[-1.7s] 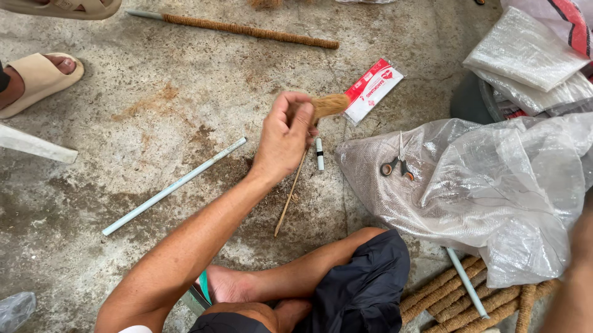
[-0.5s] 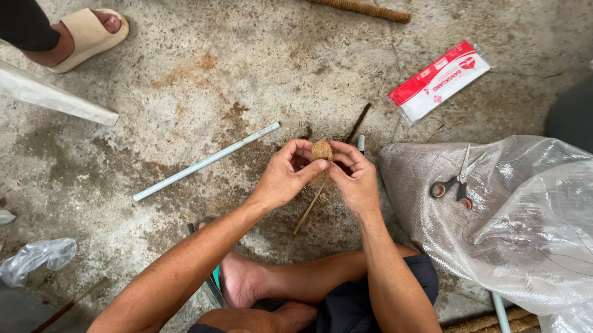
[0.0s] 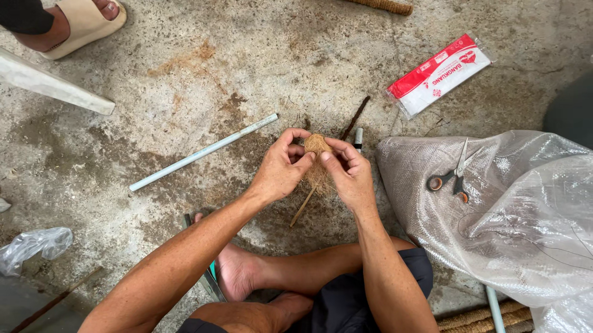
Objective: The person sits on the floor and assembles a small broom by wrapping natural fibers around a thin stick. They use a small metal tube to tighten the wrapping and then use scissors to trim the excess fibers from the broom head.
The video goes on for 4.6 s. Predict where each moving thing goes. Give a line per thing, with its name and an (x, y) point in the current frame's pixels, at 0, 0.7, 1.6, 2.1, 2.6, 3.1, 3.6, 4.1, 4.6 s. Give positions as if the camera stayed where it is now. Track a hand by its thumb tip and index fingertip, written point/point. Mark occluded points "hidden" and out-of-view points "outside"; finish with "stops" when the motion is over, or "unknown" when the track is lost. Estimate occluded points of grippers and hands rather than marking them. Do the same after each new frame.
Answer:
bunch of tan coconut fibers: (316, 153) (317, 156) (320, 156) (332, 157) (320, 163) (322, 161) (318, 156) (314, 168) (319, 168)
left hand: (311, 156)/(309, 137) (313, 167)/(312, 137) (300, 163)/(308, 160) (315, 169)/(317, 172) (314, 166)/(316, 167) (314, 166)/(313, 168) (309, 160)/(309, 160) stops
right hand: (325, 157)/(324, 141) (323, 160)/(325, 142) (340, 158)/(338, 140) (333, 156)/(340, 135) (337, 154)/(339, 139) (323, 157)/(322, 154) (316, 163)/(317, 152) (323, 162)/(321, 154) (323, 163)/(323, 158)

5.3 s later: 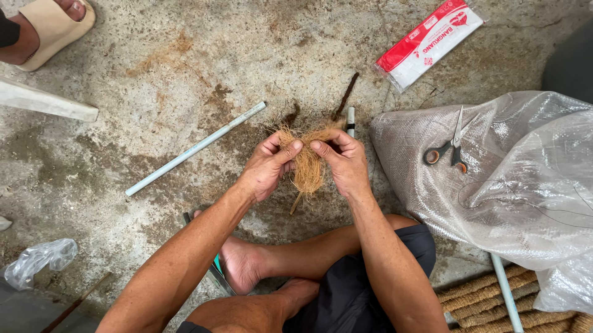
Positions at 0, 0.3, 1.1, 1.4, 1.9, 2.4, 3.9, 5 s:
bunch of tan coconut fibers: (308, 157) (319, 137) (396, 123) (336, 141) (331, 148) (320, 145) (317, 154) (310, 150)
left hand: (296, 143)/(300, 141) (282, 136)/(281, 141) (330, 188)/(329, 145) (332, 157)/(329, 143) (324, 163)/(325, 160) (314, 153)/(315, 153) (314, 151)/(316, 150) (301, 137)/(302, 139)
right hand: (317, 145)/(318, 136) (364, 121)/(367, 120) (403, 123)/(411, 110) (340, 141)/(342, 133) (325, 149)/(329, 133) (332, 144)/(337, 130) (327, 147)/(326, 141) (311, 158)/(314, 139)

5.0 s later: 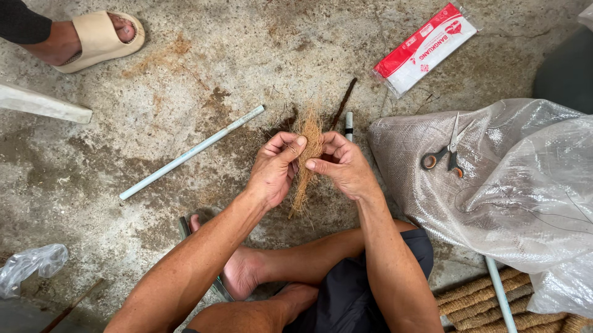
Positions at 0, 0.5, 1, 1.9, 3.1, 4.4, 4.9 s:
bunch of tan coconut fibers: (309, 154) (308, 148) (320, 158) (321, 151) (305, 172) (404, 146) (397, 145)
left hand: (300, 141)/(301, 142) (304, 142)/(305, 144) (319, 169)/(318, 159) (248, 137)/(231, 119) (309, 161)/(315, 152) (326, 148)/(323, 148) (329, 146)/(327, 141)
right hand: (310, 162)/(313, 143) (312, 157)/(310, 148) (333, 143)/(330, 142) (326, 140)/(325, 138) (309, 160)/(312, 134) (432, 130)/(440, 124) (421, 128)/(428, 121)

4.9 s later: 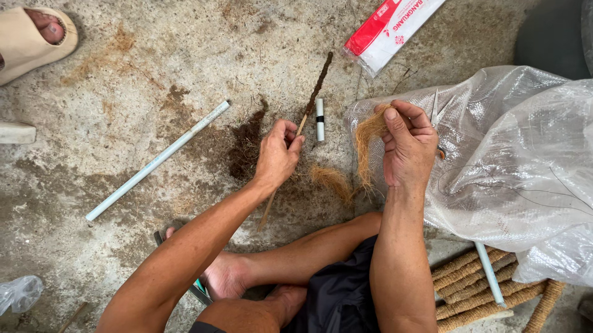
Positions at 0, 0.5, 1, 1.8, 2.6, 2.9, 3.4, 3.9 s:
bunch of tan coconut fibers: (367, 134) (325, 148) (308, 152) (306, 159) stops
left hand: (299, 139)/(297, 134) (301, 144)/(305, 133) (297, 138)/(305, 140) (304, 143)/(307, 142) (300, 143)/(297, 134) (301, 143)/(304, 131) stops
right hand: (390, 114)/(396, 106) (328, 130)/(330, 120) (313, 132)/(314, 127) (310, 134)/(313, 131) (310, 140)/(315, 137) stops

